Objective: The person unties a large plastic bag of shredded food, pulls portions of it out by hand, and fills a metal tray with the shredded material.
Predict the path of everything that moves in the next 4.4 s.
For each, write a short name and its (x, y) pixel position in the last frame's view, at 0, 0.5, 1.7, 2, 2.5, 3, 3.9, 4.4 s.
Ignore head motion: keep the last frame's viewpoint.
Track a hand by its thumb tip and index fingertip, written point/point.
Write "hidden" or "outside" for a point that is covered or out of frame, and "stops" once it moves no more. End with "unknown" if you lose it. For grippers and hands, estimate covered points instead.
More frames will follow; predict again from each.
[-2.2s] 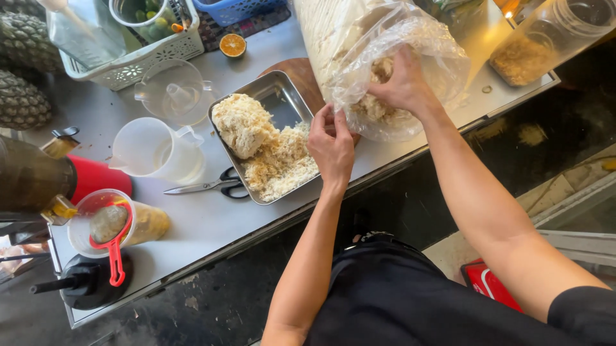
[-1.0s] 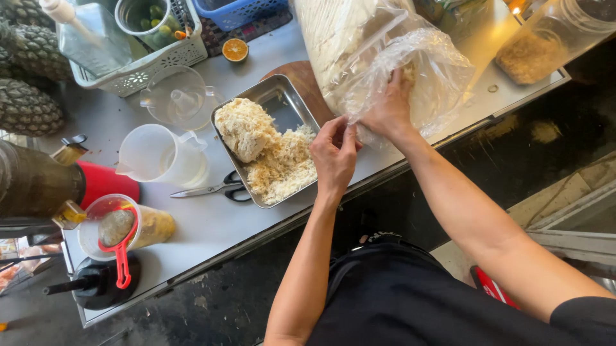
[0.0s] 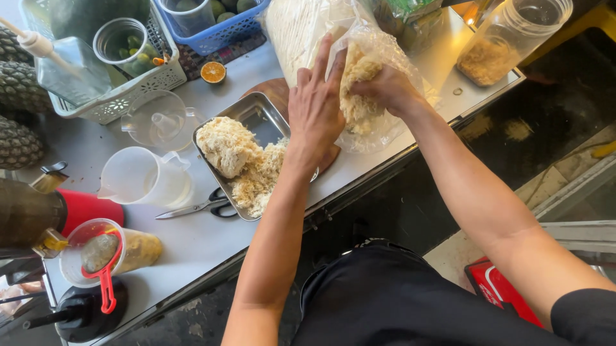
large clear plastic bag of shredded food: (345, 60) (344, 66) (348, 77) (348, 77) (348, 77) (348, 77) (343, 73) (346, 70)
clump of shredded food: (364, 86) (363, 99) (238, 123) (241, 121) (244, 120) (246, 114) (254, 119) (254, 119)
left hand: (315, 102)/(342, 45) (309, 105)/(362, 46) (236, 187)/(221, 172) (247, 155)/(232, 137) (255, 129)/(249, 113) (254, 124)/(248, 111) (324, 125)/(306, 107) (320, 128)/(306, 111)
right hand: (352, 92)/(351, 77) (362, 109)/(360, 61) (253, 133)/(239, 96) (246, 143)/(240, 96) (265, 141)/(263, 117) (283, 136)/(271, 124) (305, 105)/(323, 96) (314, 118)/(333, 64)

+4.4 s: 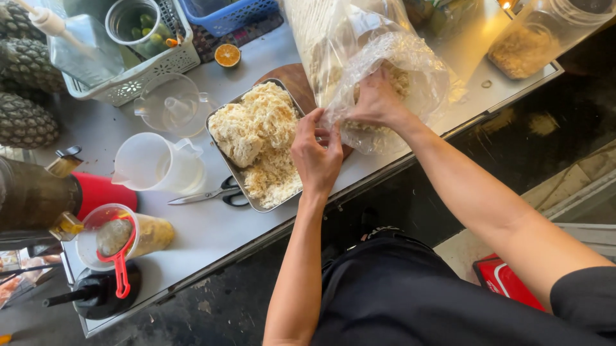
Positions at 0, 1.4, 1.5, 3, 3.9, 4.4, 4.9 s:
large clear plastic bag of shredded food: (368, 67) (360, 73) (359, 72) (374, 57) (382, 57) (378, 80) (378, 80)
clump of shredded food: (380, 91) (374, 89) (374, 92) (386, 107) (389, 115) (308, 137) (270, 133)
left hand: (337, 129)/(323, 110) (341, 128)/(360, 107) (354, 122)/(357, 111) (340, 84)/(395, 47) (312, 101)/(368, 48) (230, 122)/(211, 92) (266, 188)/(247, 176)
right hand: (330, 116)/(353, 59) (381, 59)/(382, 67) (380, 63)/(376, 67) (399, 76)/(384, 83) (405, 92)/(386, 96) (317, 114)/(304, 111) (262, 150)/(269, 109)

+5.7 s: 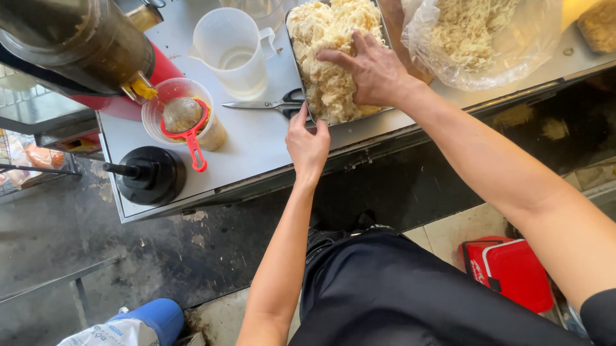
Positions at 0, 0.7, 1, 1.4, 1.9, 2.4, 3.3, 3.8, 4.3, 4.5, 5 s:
clump of shredded food: (337, 75) (348, 67) (349, 63) (349, 63) (350, 60) (350, 60) (350, 60) (358, 54) stops
left hand: (320, 122)/(306, 103) (329, 94)/(319, 76) (337, 78)/(322, 51) (325, 89)/(318, 69) (325, 85)/(322, 74) (316, 83)/(307, 68) (368, 95)/(377, 75) (371, 69)/(377, 47) (357, 76)/(360, 51) (381, 127)/(380, 74) (366, 120)/(376, 75)
right hand: (369, 86)/(318, 55) (340, 99)/(318, 48) (340, 50)/(335, 33) (360, 28)/(358, 18) (347, 31)/(346, 29) (381, 34)/(381, 15) (385, 80)/(384, 61) (377, 79)/(386, 58) (394, 95)/(393, 75) (409, 72)/(412, 53) (385, 78)/(385, 63)

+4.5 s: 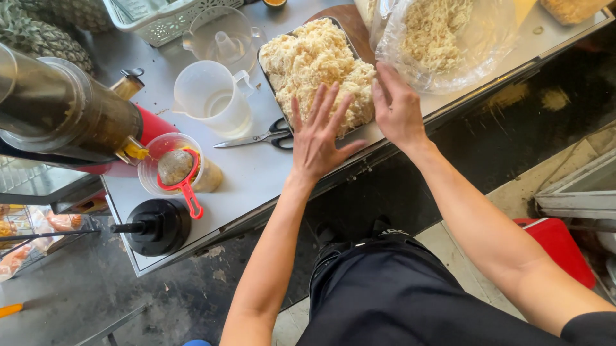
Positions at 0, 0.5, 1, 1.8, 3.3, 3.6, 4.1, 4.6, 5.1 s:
large clear plastic bag of shredded food: (443, 38) (443, 38) (443, 38) (443, 38) (443, 38) (443, 38) (443, 38) (443, 38) (450, 2)
left hand: (364, 137)/(349, 90) (349, 132)/(346, 91) (334, 120)/(357, 95) (338, 110)/(324, 77) (335, 151)/(330, 151) (319, 123)/(315, 120) (320, 96)/(318, 94) (422, 86)/(370, 79) (406, 81)/(409, 101)
right hand: (375, 83)/(374, 64) (355, 91)/(353, 76) (353, 107)/(353, 79) (366, 83)/(368, 85) (355, 80)/(354, 63) (332, 102)/(349, 71) (365, 81)/(358, 59) (432, 17)/(437, 31) (415, 26)/(433, 33)

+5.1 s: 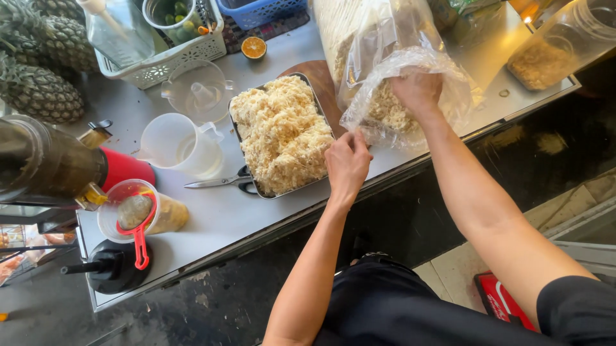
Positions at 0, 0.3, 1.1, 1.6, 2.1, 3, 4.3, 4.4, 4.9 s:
left hand: (361, 134)/(366, 151) (362, 132)/(365, 153) (361, 129)/(365, 146) (361, 128)/(367, 138) (370, 126)/(377, 132) (348, 127)/(361, 132) (359, 137)/(364, 144) (361, 138)/(364, 146) (378, 119)/(369, 84)
right hand: (386, 72)/(406, 76) (380, 76)/(397, 88) (382, 90)/(390, 74) (383, 127)/(399, 71) (380, 117)/(382, 86) (366, 109)/(369, 81) (366, 122)/(382, 116) (366, 120)/(382, 113) (384, 80)/(390, 83)

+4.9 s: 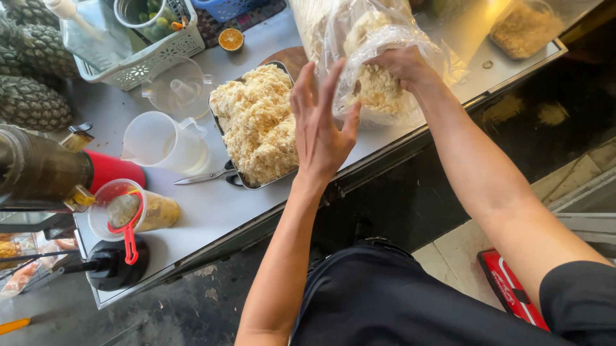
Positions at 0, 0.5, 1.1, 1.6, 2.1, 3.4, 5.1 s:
large clear plastic bag of shredded food: (368, 53) (369, 33) (366, 28) (360, 27) (349, 33) (367, 55) (367, 55)
clump of shredded food: (377, 75) (383, 63) (380, 62) (382, 59) (385, 60) (256, 94) (273, 110)
left hand: (357, 103)/(343, 68) (322, 85)/(368, 8) (326, 86)/(369, 9) (359, 27)/(381, 2) (327, 63)/outside (243, 113)/(234, 89) (260, 99)/(247, 77)
right hand: (365, 64)/(373, 67) (370, 67)/(385, 38) (368, 63)/(374, 39) (358, 58)/(391, 21) (376, 68)/(383, 37) (254, 109)/(266, 73) (253, 99)/(257, 98)

